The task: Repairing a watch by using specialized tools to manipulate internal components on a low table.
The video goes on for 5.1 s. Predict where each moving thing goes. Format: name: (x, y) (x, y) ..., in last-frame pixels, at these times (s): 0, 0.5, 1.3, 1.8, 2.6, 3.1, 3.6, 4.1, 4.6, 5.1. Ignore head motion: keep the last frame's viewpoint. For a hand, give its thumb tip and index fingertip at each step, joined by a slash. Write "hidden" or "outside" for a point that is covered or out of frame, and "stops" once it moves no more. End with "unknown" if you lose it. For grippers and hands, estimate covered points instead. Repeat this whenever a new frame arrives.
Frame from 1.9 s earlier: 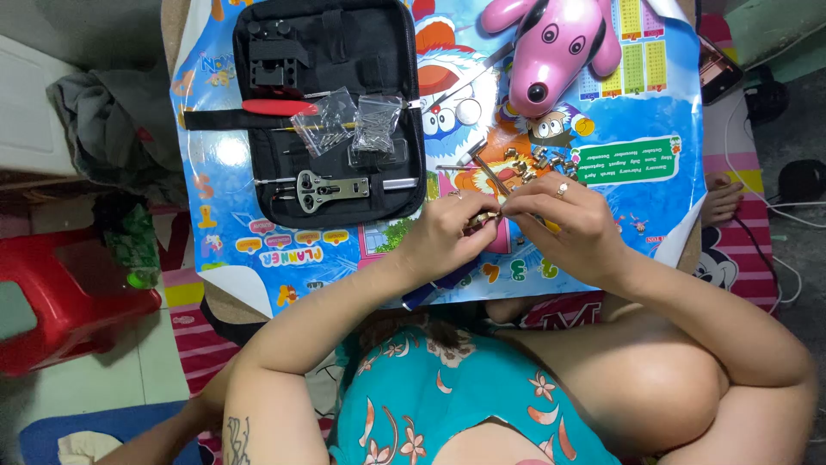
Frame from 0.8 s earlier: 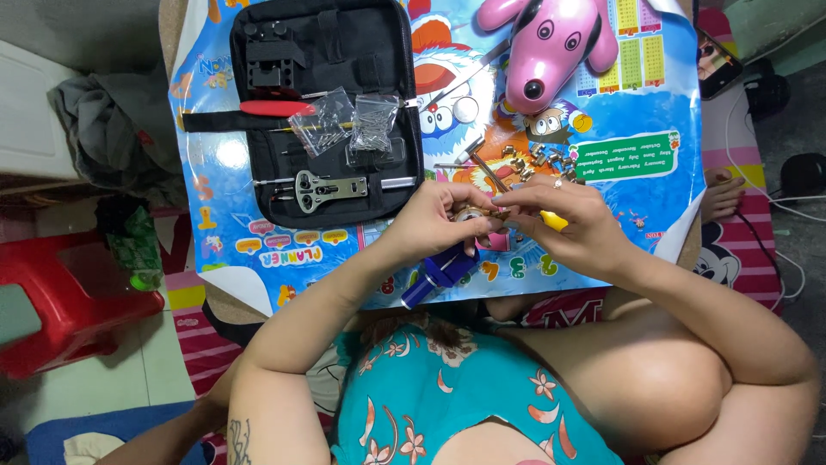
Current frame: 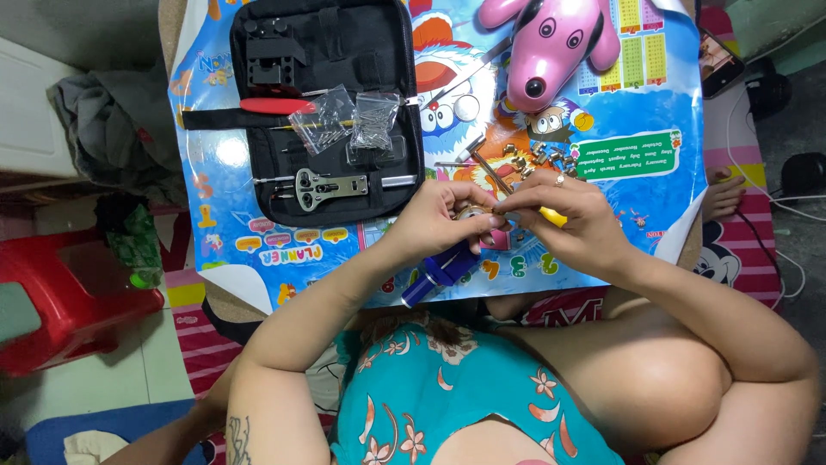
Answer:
gold wristwatch: (470, 212) (472, 208) (471, 211) (471, 211) (470, 195) (467, 193) (463, 189) stops
small watchmaker's hammer: (493, 174) (493, 174) (493, 174) (493, 174) (501, 181) (508, 185) (519, 197) (542, 196) (533, 193) (530, 197)
left hand: (494, 225)/(500, 211) (491, 214)/(500, 207) (497, 221)/(505, 205) (491, 212)/(498, 203) (479, 193)/(480, 188) (474, 188)/(472, 187) (475, 181)/(475, 179) (473, 180)/(473, 179) (472, 178)/(472, 180) (467, 179)/(468, 182)
right hand: (513, 210)/(497, 205) (510, 222)/(498, 201) (505, 221)/(501, 210) (502, 213)/(497, 201) (526, 215)/(525, 197) (528, 210)/(530, 194) (540, 225)/(538, 220) (558, 229)/(545, 224) (548, 226)/(535, 228) (532, 231)/(526, 232)

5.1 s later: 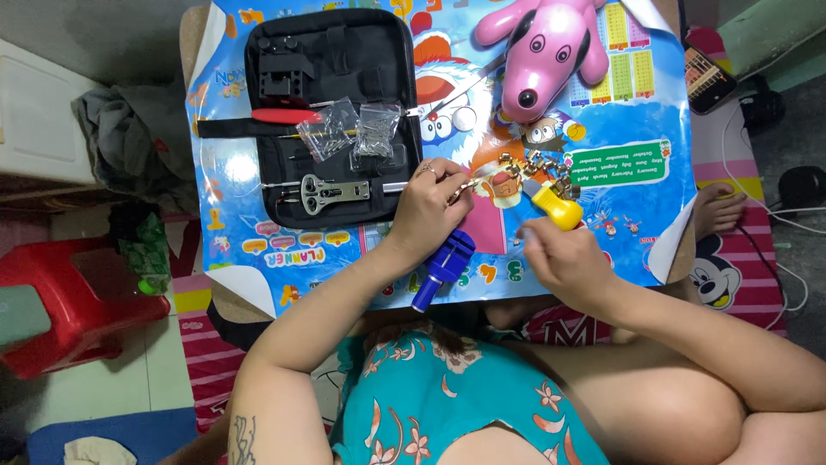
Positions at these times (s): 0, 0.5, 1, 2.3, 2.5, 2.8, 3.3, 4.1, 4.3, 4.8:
gold wristwatch: (458, 194) (458, 193) (458, 196) (457, 195) (459, 195) (458, 195) (459, 196) (458, 196) (458, 196) (445, 204)
small watchmaker's hammer: (523, 200) (506, 214) (517, 205) (514, 202) (516, 207) (502, 216) (514, 211) (521, 211) (516, 216) (536, 200)
right hand: (526, 234)/(521, 235) (525, 235)/(523, 243) (534, 232)/(527, 238) (533, 229)/(529, 248) (534, 236)/(526, 253) (522, 237)/(524, 261) (534, 234)/(529, 257) (539, 241)/(531, 253) (533, 245)/(525, 252) (557, 231)/(542, 238)

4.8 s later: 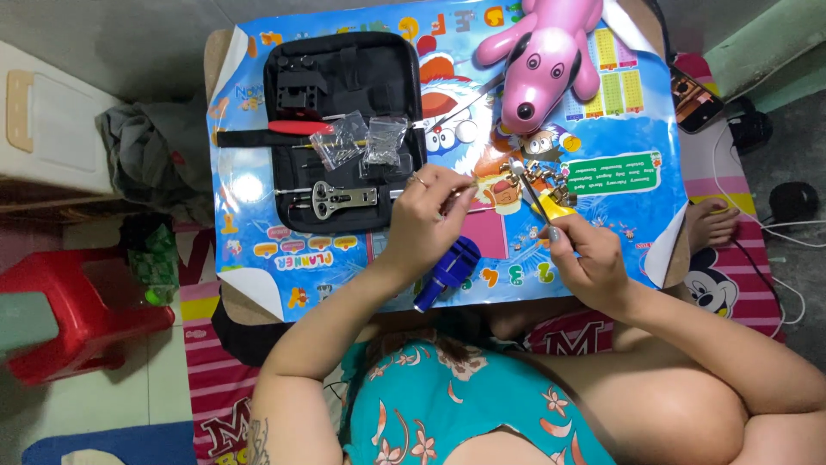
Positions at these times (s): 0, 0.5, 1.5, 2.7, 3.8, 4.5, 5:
gold wristwatch: (449, 201) (452, 205) (458, 210) (453, 210) (442, 222) (430, 214) (455, 205)
small watchmaker's hammer: (534, 199) (443, 306) (535, 227) (510, 223) (561, 185) (584, 175) (582, 167)
blue link remover tool: (449, 270) (452, 264) (487, 217) stops
left hand: (475, 188)/(471, 185) (461, 231)/(459, 225) (472, 205)/(473, 202) (470, 203)/(471, 202) (459, 196)/(460, 195) (458, 210)/(456, 202) (479, 207)/(480, 199)
right hand: (555, 228)/(541, 236) (477, 297)/(445, 279) (555, 248)/(542, 237) (532, 242)/(528, 244) (576, 199)/(578, 196) (596, 189)/(606, 200) (555, 224)/(565, 244)

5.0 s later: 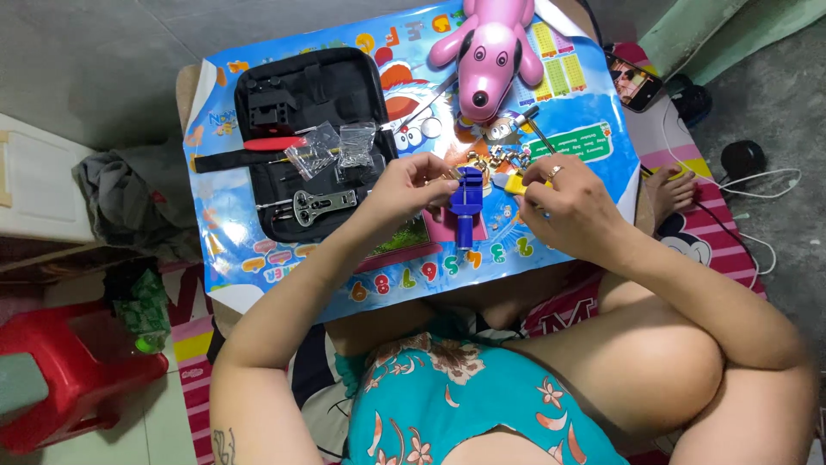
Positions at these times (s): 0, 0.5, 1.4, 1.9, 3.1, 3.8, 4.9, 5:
gold wristwatch: (432, 187) (407, 179) (411, 184) (424, 192) (427, 198) stops
left hand: (454, 185)/(455, 179) (431, 180)/(427, 169) (433, 186)/(429, 176) (448, 200)/(448, 183) (447, 196)/(452, 189) (446, 186)/(448, 181) (453, 186)/(456, 182) (453, 187)/(456, 182)
right hand: (527, 190)/(539, 206) (539, 149)/(535, 155) (496, 153)/(494, 147) (467, 186)/(456, 184) (464, 187)/(452, 179) (513, 130)/(509, 126) (503, 135)/(493, 133) (506, 140)/(495, 136)

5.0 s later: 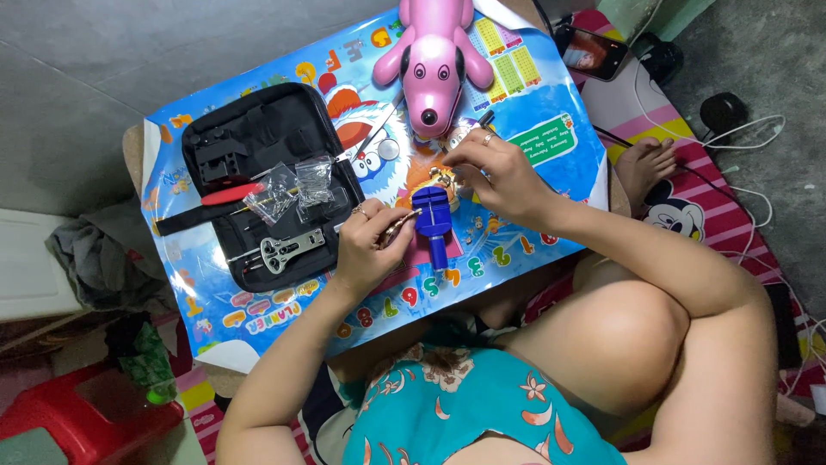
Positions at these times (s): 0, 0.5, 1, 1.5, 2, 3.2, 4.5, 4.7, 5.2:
left hand: (412, 219)/(414, 214) (413, 220)/(413, 214) (409, 219)/(409, 214) (407, 220)/(408, 214) (409, 218)/(416, 222) (393, 208)/(411, 190) (429, 252)/(405, 226) (430, 255)/(414, 236) (389, 201)/(391, 198)
right hand: (457, 163)/(444, 162) (464, 169)/(449, 153) (456, 173)/(442, 167) (452, 175)/(435, 170) (438, 189)/(424, 182) (417, 235)/(409, 230) (433, 205)/(426, 201) stops

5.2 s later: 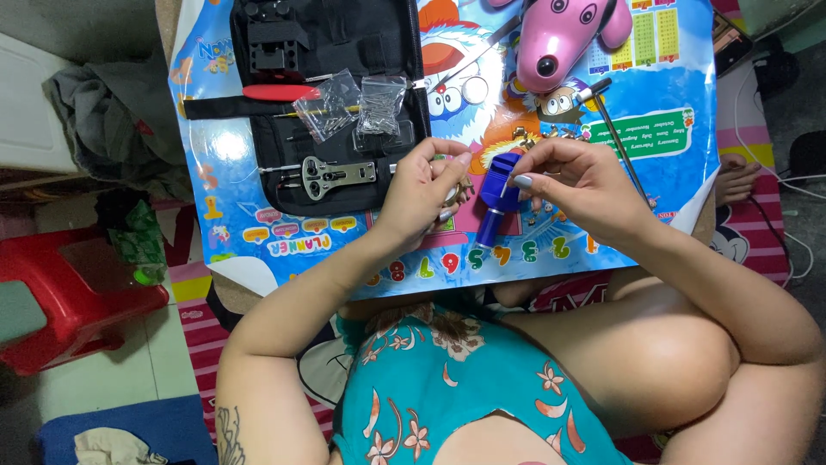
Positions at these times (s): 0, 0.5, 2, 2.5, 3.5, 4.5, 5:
gold wristwatch: (454, 194) (450, 192) (452, 171) (450, 177) (468, 206) (464, 201) (464, 199)
left hand: (468, 156)/(467, 152) (464, 160)/(472, 158) (455, 140)/(477, 136) (468, 165)/(477, 148) (490, 226)/(503, 180) (493, 208)/(495, 169) (491, 209)/(495, 170)
right hand: (522, 180)/(514, 173) (520, 182)/(512, 175) (550, 157)/(549, 137) (605, 125)/(621, 111) (586, 145)/(577, 134) (551, 176)/(548, 168) (540, 170)/(539, 176)

